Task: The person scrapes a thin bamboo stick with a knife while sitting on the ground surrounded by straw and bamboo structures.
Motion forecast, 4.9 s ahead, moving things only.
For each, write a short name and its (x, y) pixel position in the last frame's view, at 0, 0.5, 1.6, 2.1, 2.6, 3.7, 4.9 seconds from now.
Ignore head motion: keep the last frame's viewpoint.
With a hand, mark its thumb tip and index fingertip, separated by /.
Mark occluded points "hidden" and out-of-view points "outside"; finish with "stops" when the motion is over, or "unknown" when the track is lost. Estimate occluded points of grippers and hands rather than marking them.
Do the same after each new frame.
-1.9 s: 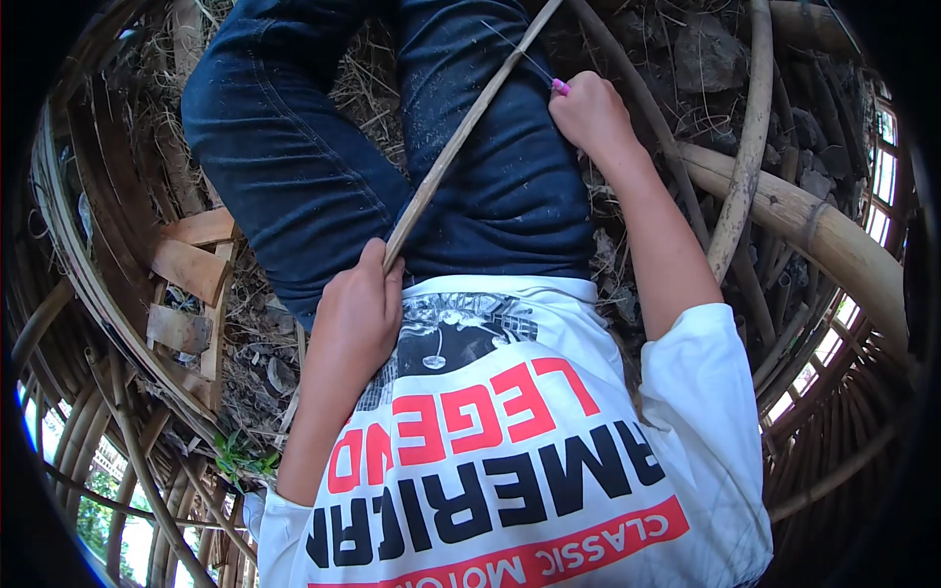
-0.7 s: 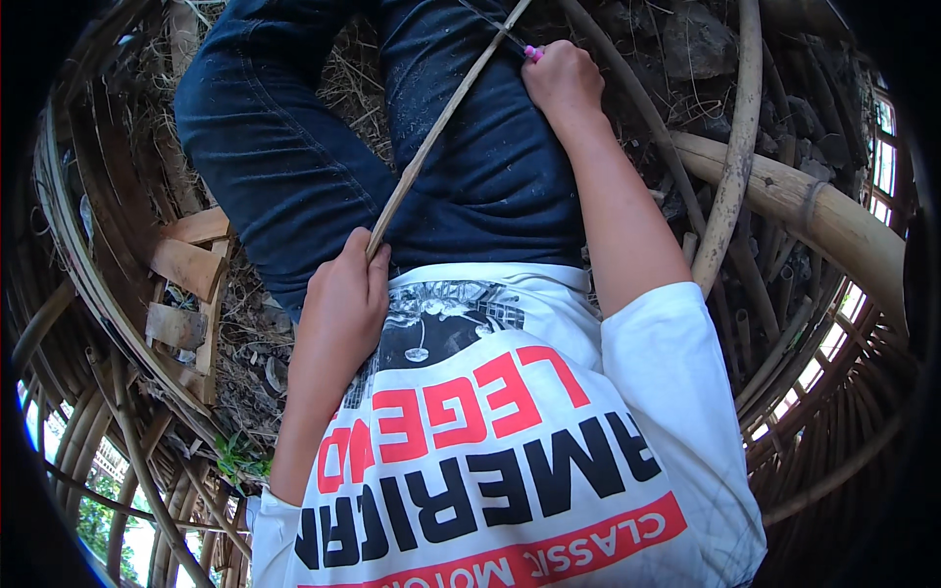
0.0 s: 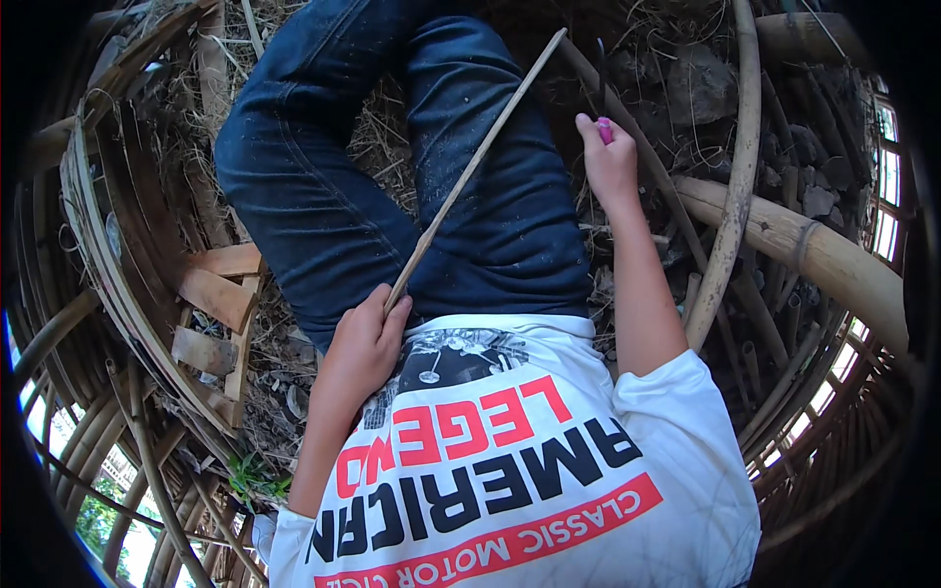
thin bamboo stick: (462, 181) (466, 157) (442, 148) (458, 102) (462, 106) (510, 135) (510, 143)
knife with pink handle: (603, 112) (528, 98) (578, 53) (530, 95) (484, 123) (515, 115) (538, 114)
left hand: (407, 293)/(393, 309) (396, 268)/(386, 291) (336, 339)/(315, 359) (350, 294)/(313, 308) (382, 302)/(368, 307) (437, 301)/(437, 318) (448, 306)/(438, 309)
right hand: (580, 111)/(588, 137) (543, 100)/(545, 120) (591, 70)/(608, 96) (530, 122)/(554, 136) (490, 150)/(528, 156) (523, 140)/(580, 161) (541, 142)/(586, 171)

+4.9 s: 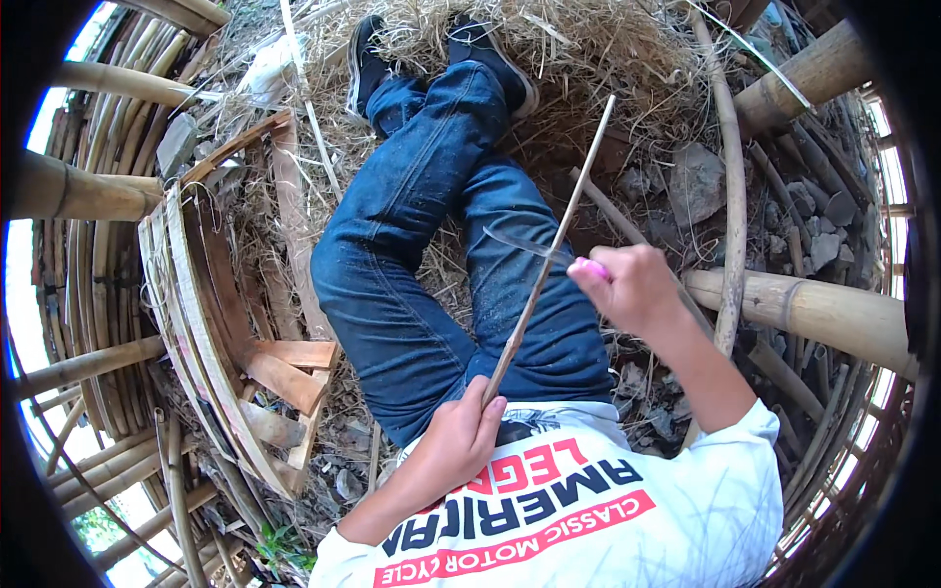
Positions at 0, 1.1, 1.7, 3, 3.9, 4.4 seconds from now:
knife with pink handle: (559, 259) (578, 220) (601, 204) (555, 264) (585, 238) (601, 212)
left hand: (500, 395)/(492, 399) (497, 404)/(488, 403) (499, 400)/(489, 402) (495, 399)/(473, 393) stops
right hand: (560, 282)/(595, 294) (576, 253)/(608, 264) (594, 227)/(616, 252) (553, 294)/(594, 298) (574, 272)/(617, 272) (590, 239)/(623, 243)

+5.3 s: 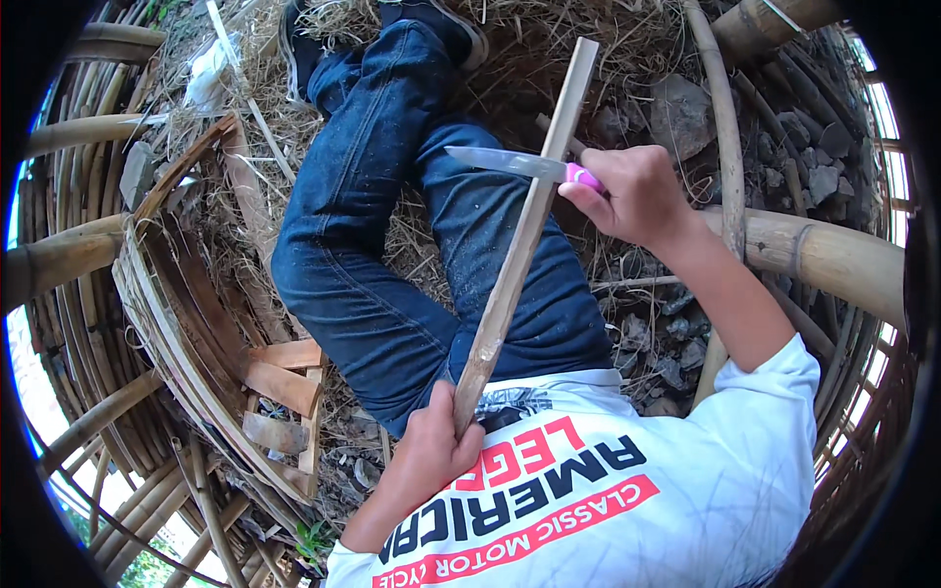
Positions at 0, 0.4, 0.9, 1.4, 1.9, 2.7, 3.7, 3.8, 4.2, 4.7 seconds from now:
thin bamboo stick: (516, 265) (509, 276) (507, 287) (507, 291) (513, 267) (478, 268) (488, 273) (490, 269) (493, 253) (497, 233)
knife with pink handle: (544, 169) (592, 113) (589, 124) (571, 129) (566, 134) (559, 140) (552, 168) (559, 158) (548, 158) (556, 165)
left hand: (473, 416)/(451, 400) (471, 434)/(445, 415) (461, 445)/(439, 429) (459, 447)/(437, 432) (460, 412)/(442, 395) (456, 365)/(431, 365) (458, 371)/(431, 364) (460, 371)/(431, 363) (458, 356)/(433, 353) (473, 314)/(449, 312)
right hand: (564, 165)/(603, 165) (590, 136)/(625, 142) (597, 137)/(633, 147) (586, 132)/(624, 139) (631, 136)/(642, 166) (579, 151)/(572, 145) (572, 175)/(563, 177) (578, 168)/(568, 171) (561, 176)/(556, 177) (567, 183)/(559, 182)

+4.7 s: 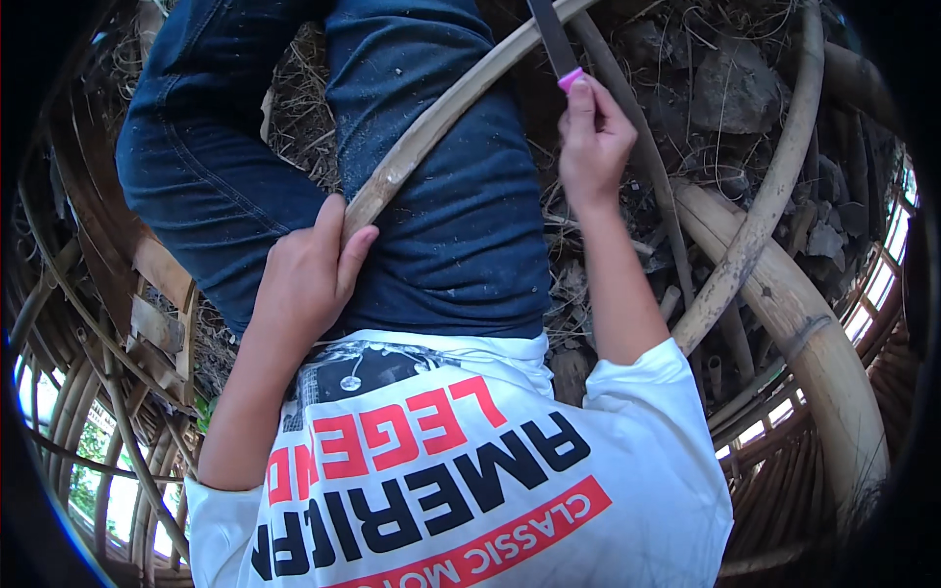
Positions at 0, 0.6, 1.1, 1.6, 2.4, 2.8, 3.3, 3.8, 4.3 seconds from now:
thin bamboo stick: (438, 118) (447, 112) (454, 110) (450, 111) (445, 118) (460, 116) (455, 132) stops
knife with pink handle: (562, 56) (563, 62) (582, 67) (537, 68) (588, 60) (528, 84) (480, 113) (497, 127) (516, 136)
left hand: (369, 228)/(340, 216) (377, 212)/(352, 200) (389, 210)/(353, 200) (388, 206)/(357, 181) (401, 206)/(361, 195) (385, 210)/(364, 223) (383, 219)/(364, 233) (385, 217)/(371, 234) (382, 214)/(375, 230)
right hand: (567, 85)/(555, 78) (580, 81)/(562, 78) (587, 89)/(571, 90) (547, 91)/(533, 89) (565, 94)/(560, 93) (522, 92)/(539, 87) (478, 119)/(512, 147) (493, 133)/(524, 163) (512, 138)/(541, 175)

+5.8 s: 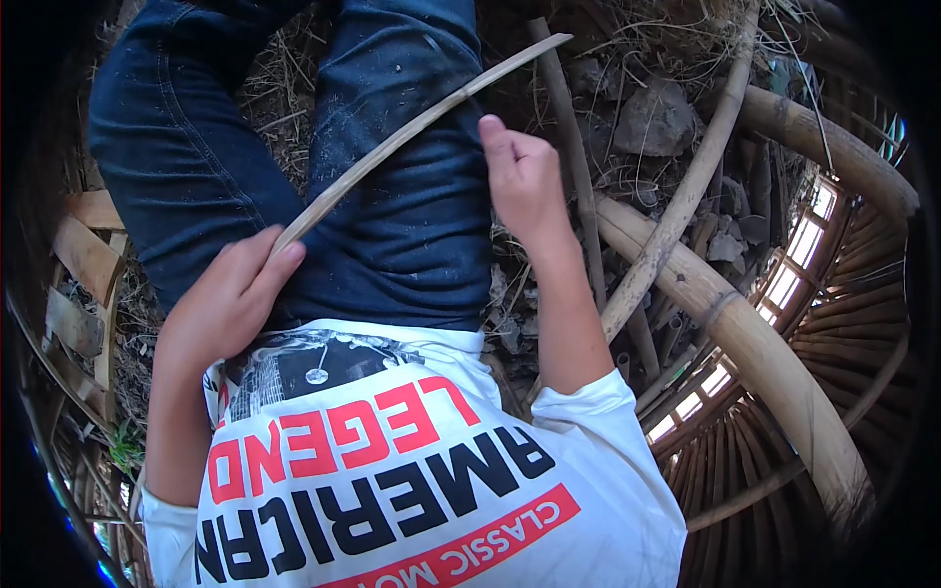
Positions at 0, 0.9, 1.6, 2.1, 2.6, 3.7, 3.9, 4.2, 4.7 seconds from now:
thin bamboo stick: (390, 144) (400, 136) (411, 129) (433, 106) (435, 111) (428, 126) (429, 115) (429, 127) (429, 130)
knife with pink handle: (475, 106) (476, 101) (497, 110) (523, 88) (519, 88) (519, 117) (514, 86) (524, 123) (527, 124)
left hand: (302, 237)/(293, 254) (302, 215)/(293, 252) (311, 187)/(277, 247) (343, 167)/(320, 196) (339, 166)/(309, 195) (339, 166)/(299, 190) (346, 159)/(306, 183) (342, 168)/(306, 190) (341, 170)/(304, 187)
right hand: (482, 114)/(494, 158) (482, 112)/(489, 150) (500, 121)/(494, 165) (525, 100)/(515, 115) (526, 99)/(517, 124) (524, 124)/(510, 153) (523, 100)/(509, 130) (530, 131)/(519, 162) (532, 132)/(523, 163)

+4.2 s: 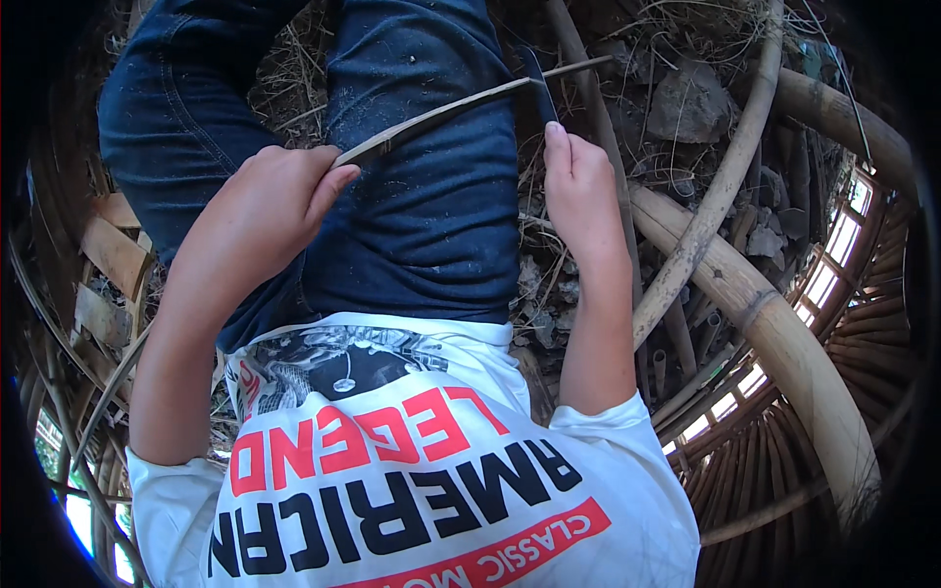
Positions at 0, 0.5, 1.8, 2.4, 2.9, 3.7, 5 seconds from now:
knife with pink handle: (545, 106) (548, 106) (548, 117) (533, 84) (528, 81) (514, 65) (529, 114)
left hand: (351, 160)/(318, 184) (350, 163)/(316, 181) (341, 170)/(312, 180) (346, 166)/(315, 176) (334, 169)/(309, 183) (329, 172)/(310, 178) (328, 174)/(304, 181)
right hand: (551, 114)/(543, 148) (554, 115)/(547, 148) (549, 126)/(543, 159) (543, 98)/(537, 132) (536, 101)/(528, 133) (525, 83)/(513, 109) (536, 124)/(521, 149)

